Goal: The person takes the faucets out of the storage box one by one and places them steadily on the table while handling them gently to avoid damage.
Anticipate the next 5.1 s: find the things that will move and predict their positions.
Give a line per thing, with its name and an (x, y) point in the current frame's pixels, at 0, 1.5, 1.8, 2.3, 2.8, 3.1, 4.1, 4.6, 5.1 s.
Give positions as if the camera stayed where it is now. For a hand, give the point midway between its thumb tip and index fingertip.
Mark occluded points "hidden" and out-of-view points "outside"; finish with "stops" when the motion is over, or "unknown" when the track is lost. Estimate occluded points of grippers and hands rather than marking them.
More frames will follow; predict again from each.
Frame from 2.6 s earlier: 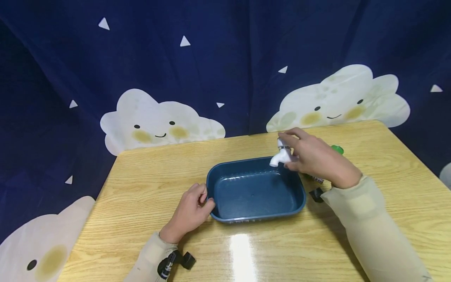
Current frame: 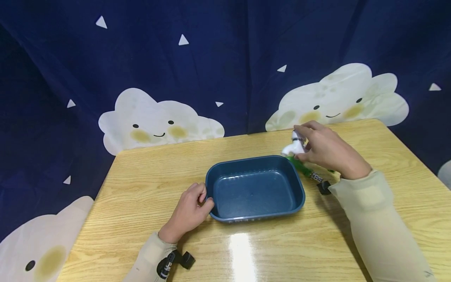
white plastic faucet: (297, 146) (300, 146) (303, 146) (307, 146) (308, 149) (308, 148) (316, 147) (319, 146) (321, 146)
right hand: (296, 143) (301, 142) (302, 144) (307, 143) (308, 147) (309, 146) (317, 145) (320, 144) (322, 144)

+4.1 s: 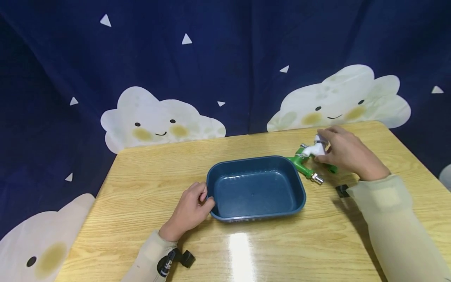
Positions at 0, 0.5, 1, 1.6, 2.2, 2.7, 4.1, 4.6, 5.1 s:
white plastic faucet: (318, 148) (321, 147) (323, 147) (327, 147) (331, 146) (335, 146) (342, 146) (344, 147) (346, 147)
right hand: (318, 146) (322, 145) (324, 145) (328, 145) (332, 145) (335, 149) (343, 148) (345, 146) (349, 146)

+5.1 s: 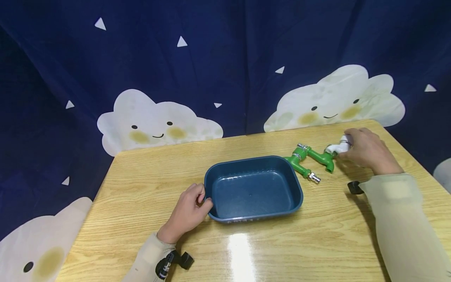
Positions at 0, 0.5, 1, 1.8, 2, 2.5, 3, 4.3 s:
white plastic faucet: (342, 146) (345, 147) (347, 151) (347, 153) (347, 153) (347, 153) (348, 153) (350, 159)
right hand: (345, 145) (348, 146) (349, 148) (349, 152) (348, 154) (347, 154) (345, 153) (345, 144)

